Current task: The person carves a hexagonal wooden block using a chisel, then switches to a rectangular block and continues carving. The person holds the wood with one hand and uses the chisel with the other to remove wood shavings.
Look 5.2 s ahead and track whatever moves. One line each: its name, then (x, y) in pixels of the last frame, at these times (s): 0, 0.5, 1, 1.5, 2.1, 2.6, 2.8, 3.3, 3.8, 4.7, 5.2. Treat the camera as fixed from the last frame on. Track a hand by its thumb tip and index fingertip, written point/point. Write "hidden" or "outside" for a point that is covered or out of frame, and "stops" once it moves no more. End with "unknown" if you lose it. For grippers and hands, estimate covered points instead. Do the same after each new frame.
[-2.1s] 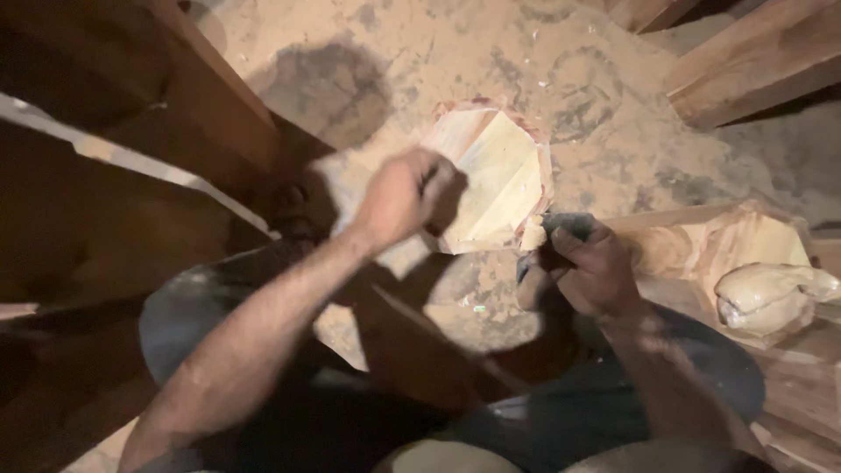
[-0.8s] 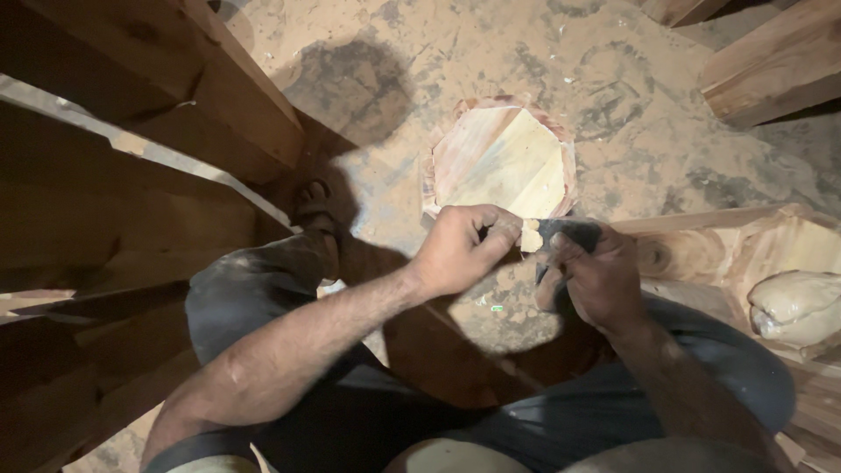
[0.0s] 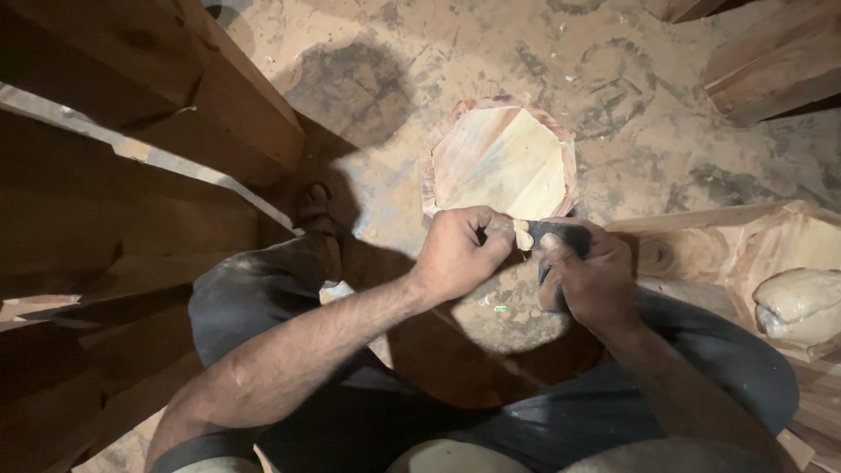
octagonal wooden block: (499, 163) (499, 163) (494, 174) (497, 170) (499, 174) (494, 170) (496, 169) (496, 169) (499, 167) (499, 173) (494, 179)
dark metal scraper blade with putty: (552, 236) (582, 222) (542, 238) (534, 247) (580, 219) (615, 152) (629, 150) (622, 210) (546, 245) (525, 255) (562, 247)
left hand: (505, 233)/(508, 233) (432, 150)/(428, 163) (431, 216)/(433, 126) (433, 210)/(439, 120) (450, 140)/(444, 109) (492, 264)/(499, 190) (373, 70)/(300, 37) (429, 159)/(393, 90) (440, 216)/(442, 113) (432, 218)/(436, 115) (424, 223)/(430, 120)
right hand: (548, 239)/(544, 236) (574, 227)/(570, 228) (551, 241)/(537, 222) (545, 254)/(528, 240) (580, 223)/(567, 218) (612, 153)/(598, 144) (613, 163)/(612, 153) (610, 216)/(603, 202) (570, 270)/(538, 235) (535, 264)/(523, 252) (551, 269)/(546, 241)

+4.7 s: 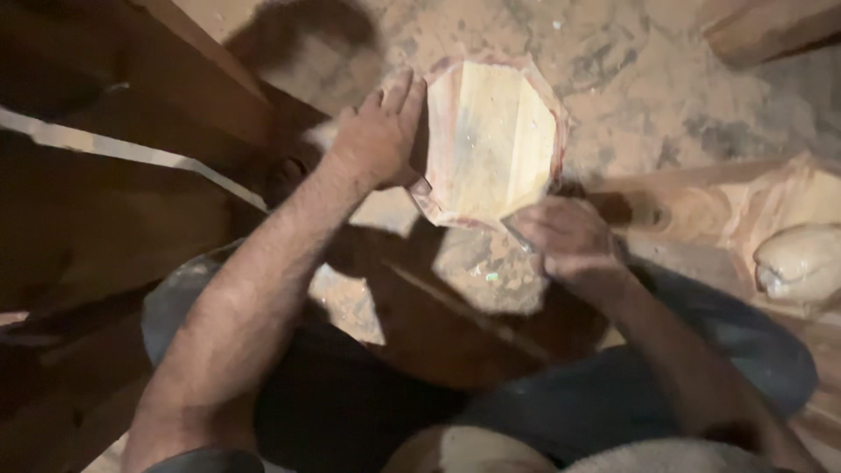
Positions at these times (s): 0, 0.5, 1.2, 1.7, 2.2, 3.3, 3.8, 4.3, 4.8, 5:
octagonal wooden block: (489, 141) (483, 148) (487, 140) (487, 139) (486, 142) (483, 140) (475, 145) (467, 135) (485, 143) (487, 144)
dark metal scraper blade with putty: (520, 230) (559, 219) (511, 218) (610, 189) (534, 211) (512, 215) (557, 220) (566, 145) (609, 149) (574, 171)
left hand: (418, 193)/(415, 77) (410, 199)/(408, 83) (419, 185)/(413, 77) (416, 189)/(415, 75) (406, 201)/(412, 79) (403, 195)/(413, 76) (433, 149)/(399, 56) (439, 197)/(397, 152) (427, 215)/(392, 98) (421, 219)/(403, 89)
right hand: (530, 238)/(518, 228) (548, 243)/(543, 215) (518, 222)/(505, 212) (591, 190)/(584, 174) (543, 239)/(533, 207) (520, 218)/(514, 231) (560, 237)/(557, 204) (569, 142)/(555, 138) (601, 156)/(592, 137) (578, 176)/(573, 160)

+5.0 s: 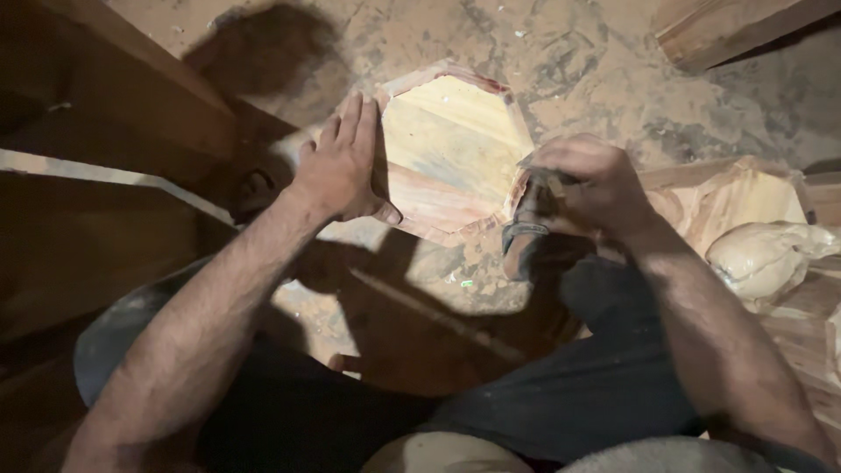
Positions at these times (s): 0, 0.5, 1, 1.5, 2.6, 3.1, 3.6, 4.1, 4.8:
dark metal scraper blade with putty: (539, 176) (533, 185) (521, 194) (548, 205) (527, 207) (571, 181) (519, 217) (518, 216) (503, 226)
left hand: (392, 227)/(369, 98) (391, 207)/(385, 89) (399, 219)/(388, 97) (412, 163)/(407, 106) (489, 196)/(497, 152) (436, 294)/(461, 291) (445, 305)/(445, 308) (433, 307)/(437, 311) (426, 263)/(427, 250)
right hand: (543, 181)/(537, 165) (533, 200)/(531, 182) (526, 216)/(519, 196) (557, 219)/(542, 199) (522, 213)/(518, 208) (568, 193)/(566, 183) (546, 225)/(531, 220) (525, 222)/(509, 209) (525, 250)/(494, 223)

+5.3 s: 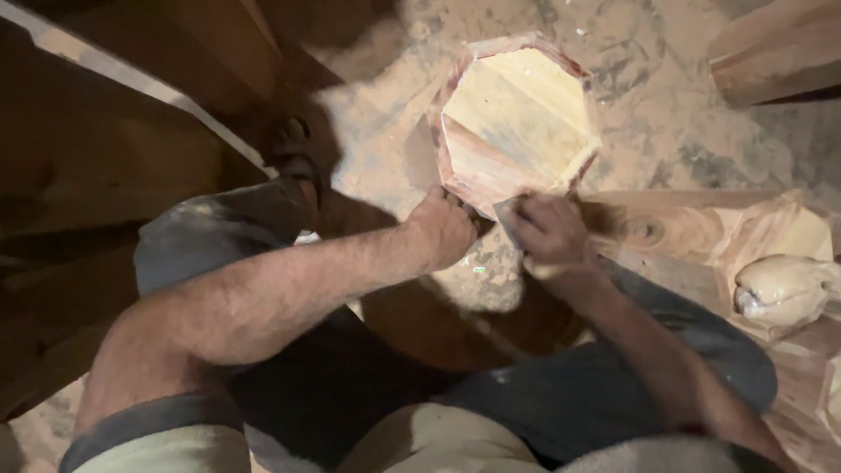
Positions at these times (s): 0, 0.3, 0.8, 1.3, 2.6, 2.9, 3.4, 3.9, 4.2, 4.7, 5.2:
dark metal scraper blade with putty: (513, 221) (518, 218) (526, 221) (562, 213) (567, 216) (655, 169) (592, 147) (536, 209) (569, 193) (628, 165) (582, 168)
left hand: (450, 243)/(454, 233) (457, 239)/(478, 215) (446, 246)/(451, 235) (456, 247)/(455, 244) (514, 214)/(512, 221) (461, 286)/(469, 280) (478, 240)/(497, 227) (468, 241)/(468, 239) (471, 238)/(467, 234) (461, 311)/(452, 308) (465, 325)/(453, 319)
right hand: (530, 242)/(509, 217) (532, 247)/(515, 213) (533, 239)/(516, 216) (564, 221)/(558, 207) (560, 220)/(550, 219) (644, 174)/(644, 159) (594, 147)/(588, 138) (550, 196)/(537, 193) (514, 212)/(498, 201) (628, 170)/(632, 154) (583, 162)/(574, 156)

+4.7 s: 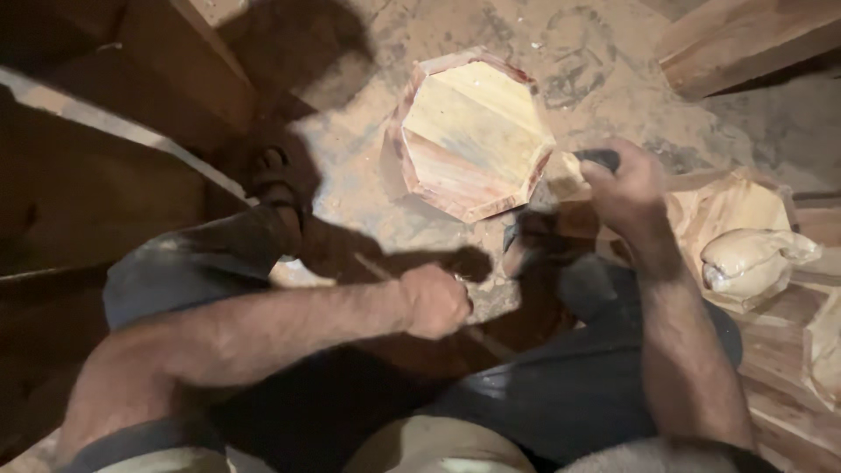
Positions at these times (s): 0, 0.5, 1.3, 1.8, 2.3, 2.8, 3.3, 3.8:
dark metal scraper blade with putty: (586, 162) (544, 168) (477, 223) (473, 222) (461, 213) (449, 191) (445, 204) (482, 207)
left hand: (448, 319)/(439, 317) (451, 331)/(440, 328) (440, 303)/(444, 288) (423, 312)/(440, 290) unknown
right hand: (586, 166)/(589, 151) (543, 163)/(535, 158) (494, 241)/(473, 218) (486, 233)/(464, 217) (473, 216)/(452, 211) (457, 205)/(438, 188) (461, 206)/(435, 187) (492, 217)/(462, 197)

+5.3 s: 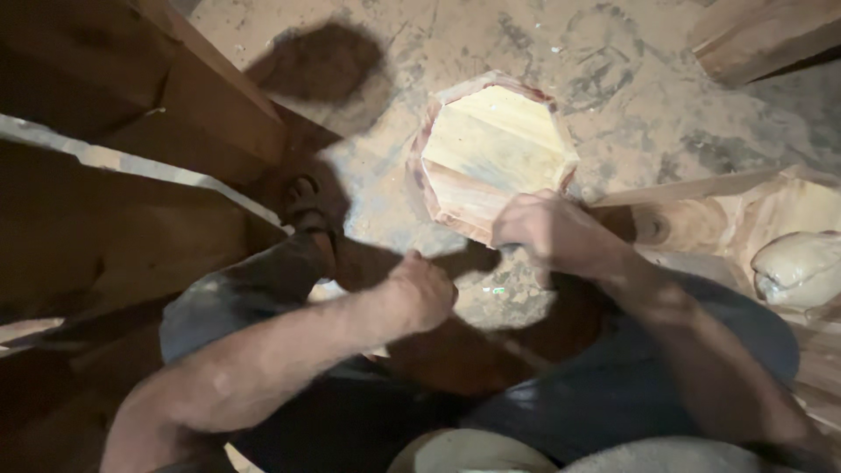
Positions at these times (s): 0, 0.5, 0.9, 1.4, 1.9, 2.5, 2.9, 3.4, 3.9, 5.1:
octagonal wooden block: (495, 156) (495, 156) (494, 157) (516, 155) stops
dark metal scraper blade with putty: (507, 242) (588, 216) (540, 221) (582, 163) (569, 204) (549, 245) (549, 239) (527, 240) (519, 248) (579, 238)
left hand: (431, 310)/(433, 298) (425, 121)/(411, 119) (426, 88)/(424, 73) (435, 165)/(417, 148) (483, 293)/(451, 243) (487, 281)/(499, 256) (481, 289)/(498, 255) (484, 331)/(484, 320) (481, 323)/(482, 311) (456, 324)/(468, 301)
right hand: (519, 250)/(499, 241) (590, 223)/(579, 223) (544, 218)/(530, 222) (585, 160)/(579, 158) (564, 211)/(553, 202) (576, 257)/(545, 230) (580, 249)/(545, 219) (542, 252)/(519, 228) (536, 261)/(513, 234) (602, 241)/(571, 219)

